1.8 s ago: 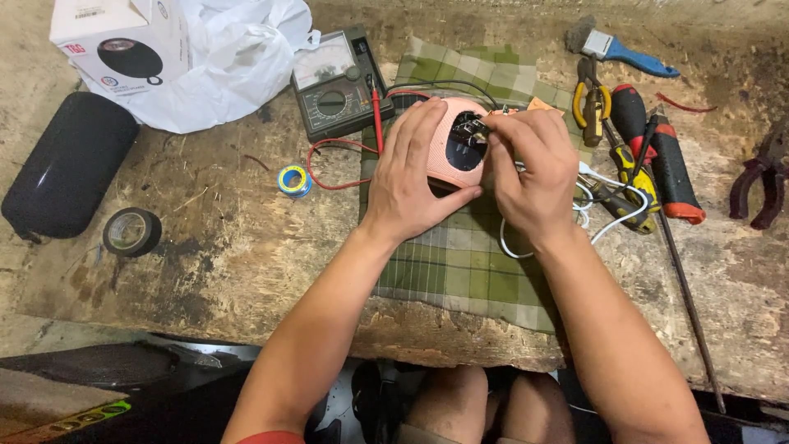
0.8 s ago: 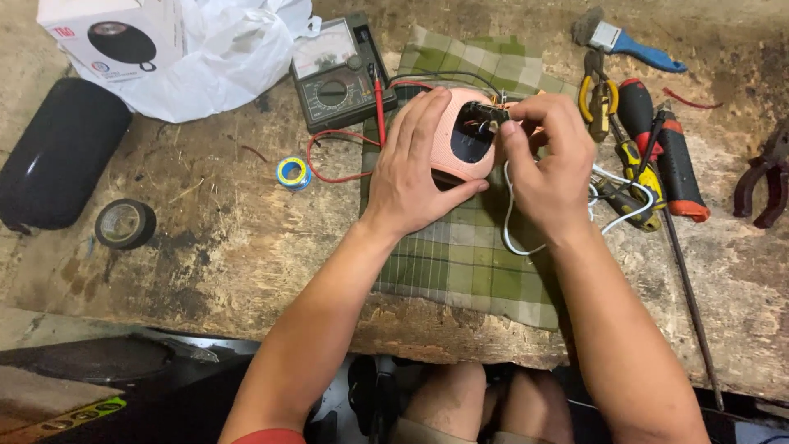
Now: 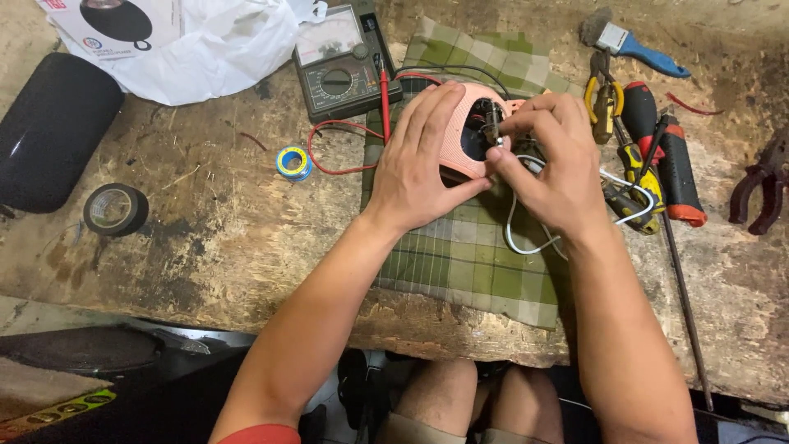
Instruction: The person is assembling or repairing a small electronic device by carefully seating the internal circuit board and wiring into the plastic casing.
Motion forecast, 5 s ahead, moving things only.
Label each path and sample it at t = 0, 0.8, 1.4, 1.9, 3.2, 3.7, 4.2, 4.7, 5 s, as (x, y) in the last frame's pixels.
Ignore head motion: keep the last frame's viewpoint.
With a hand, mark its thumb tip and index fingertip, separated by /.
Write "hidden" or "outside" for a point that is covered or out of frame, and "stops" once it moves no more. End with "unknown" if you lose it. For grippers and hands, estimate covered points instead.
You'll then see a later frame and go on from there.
dark green circuit board: (494, 123) (504, 109) (509, 111) (492, 109) (487, 107) (488, 110) (489, 107) stops
left hand: (492, 182)/(460, 92) (494, 183)/(459, 91) (493, 181)/(461, 90) (494, 177)/(462, 87) (497, 171)/(474, 87) (496, 174)/(476, 90) (495, 173)/(463, 83) (493, 173)/(457, 80) (492, 172)/(455, 81)
right hand: (494, 147)/(507, 131) (524, 122)/(519, 110) (531, 122)/(522, 110) (514, 117)/(509, 115) (513, 121)/(503, 100) (514, 119)/(504, 105) (507, 113)/(505, 104) stops

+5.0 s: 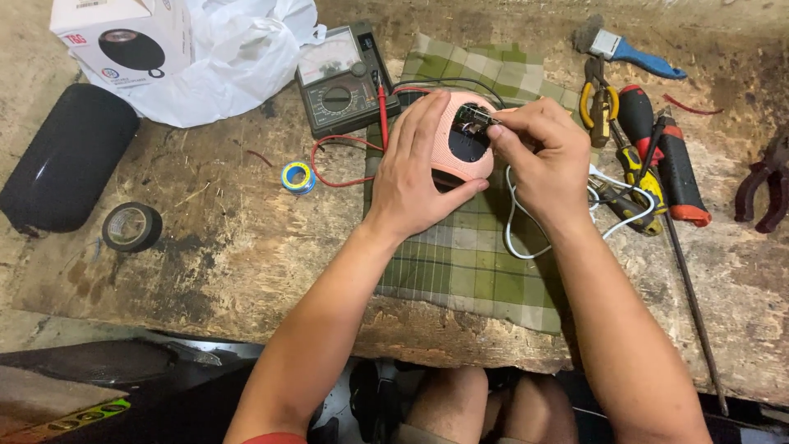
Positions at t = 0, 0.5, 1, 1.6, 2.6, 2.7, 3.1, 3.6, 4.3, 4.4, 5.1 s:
right hand: (494, 124)/(493, 115) (493, 125)/(492, 112) (495, 127)/(493, 115) (491, 130)/(494, 123) (503, 121)/(499, 121) (507, 120)/(500, 118) (509, 116)/(500, 111) (500, 123)/(497, 119) stops

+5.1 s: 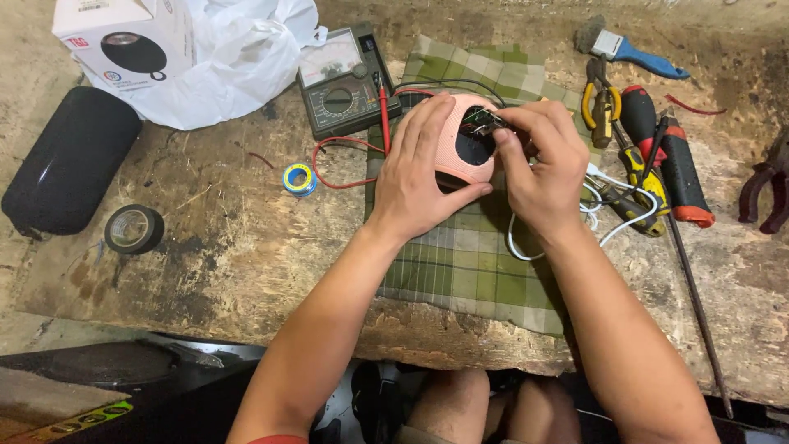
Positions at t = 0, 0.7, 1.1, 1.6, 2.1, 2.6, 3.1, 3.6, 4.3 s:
pink round speaker casing: (457, 139) (458, 140) (458, 142) (458, 136) (450, 134) (453, 138) (453, 150) (454, 156) (458, 160)
dark green circuit board: (487, 121) (481, 123) (477, 128) (472, 119) (467, 117) (472, 118) (460, 127) hidden hidden
pink plastic cover panel with loop: (523, 126) (523, 126) (523, 126) (523, 126) (523, 126) (570, 98) (566, 130) (552, 116) (527, 119)
small tan button board: hidden hidden hidden (516, 120) (516, 116) (516, 111) (503, 122) (492, 99) (501, 113)
left hand: (492, 187)/(452, 101) (492, 187)/(452, 103) (493, 189)/(461, 104) (489, 179)/(474, 124) (486, 178)/(460, 115) (493, 184)/(468, 120) (484, 135)/(469, 114) (476, 109)/(472, 103) (494, 138)/(488, 130)
right hand: (503, 124)/(498, 111) (502, 127)/(486, 113) (496, 131)/(486, 125) (523, 131)/(521, 95) (597, 99)/(594, 85) (550, 110)/(556, 92) (543, 118)/(541, 112) (532, 115)/(535, 102) (512, 126)/(516, 114)

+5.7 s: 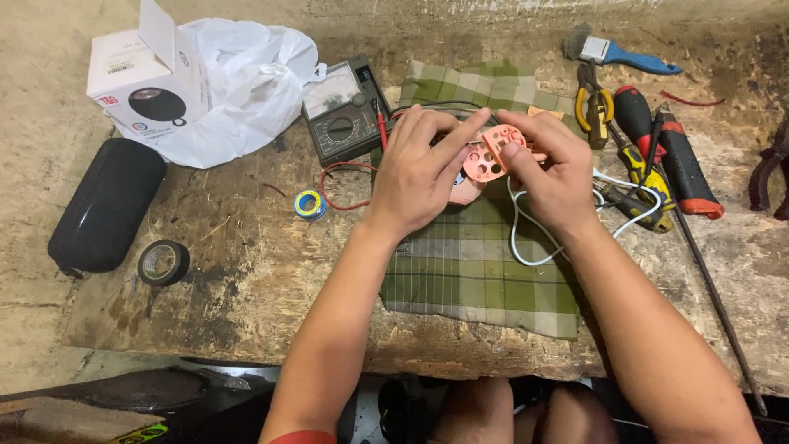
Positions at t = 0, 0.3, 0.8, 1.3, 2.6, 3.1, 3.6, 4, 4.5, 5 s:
pink plastic cover panel with loop: (493, 153) (488, 154) (472, 154) (440, 121) (450, 121) (455, 120) (452, 120) (451, 119) (454, 122) (454, 125)
small tan button board: hidden hidden hidden (441, 140) (468, 125) (466, 129) stops
left hand: (466, 146)/(484, 117) (463, 146)/(483, 120) (462, 138)/(465, 120) (442, 112)/(433, 98) (443, 126)/(437, 115) (451, 128)/(445, 115) (447, 127)/(441, 118) (444, 126)/(440, 116) (447, 128)/(443, 118) (454, 138)/(436, 119)
right hand: (510, 138)/(515, 106) (511, 143)/(521, 126) (489, 127)/(494, 107) (429, 151)/(451, 138) (484, 124)/(485, 119) (480, 125)/(486, 122) (480, 125)/(486, 123) (482, 124)/(488, 121) (482, 124)/(492, 122) (476, 132)/(503, 108)

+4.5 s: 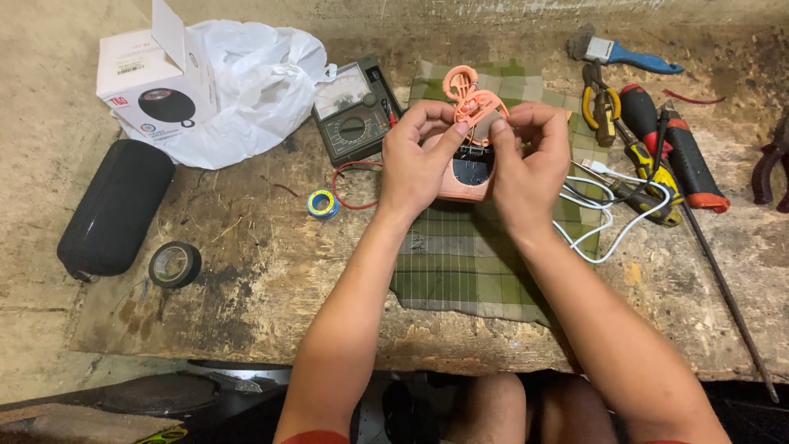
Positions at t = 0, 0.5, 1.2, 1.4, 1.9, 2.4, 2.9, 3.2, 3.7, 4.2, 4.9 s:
left hand: (467, 125)/(462, 115) (474, 134)/(455, 117) (470, 134)/(443, 112) (471, 134)/(443, 88) (475, 134)/(450, 93) (475, 132)/(445, 90) (476, 131)/(447, 89) (479, 135)/(452, 86) (473, 134)/(447, 87) (475, 137)/(450, 88) (462, 140)/(455, 89)
right hand: (501, 121)/(512, 118) (495, 128)/(523, 104) (491, 129)/(500, 108) (488, 129)/(501, 107) (492, 129)/(498, 114) (489, 133)/(496, 108) (490, 129)/(504, 105) (491, 128)/(509, 111) (486, 135)/(492, 111) (487, 129)/(489, 111) (490, 127)/(495, 114)

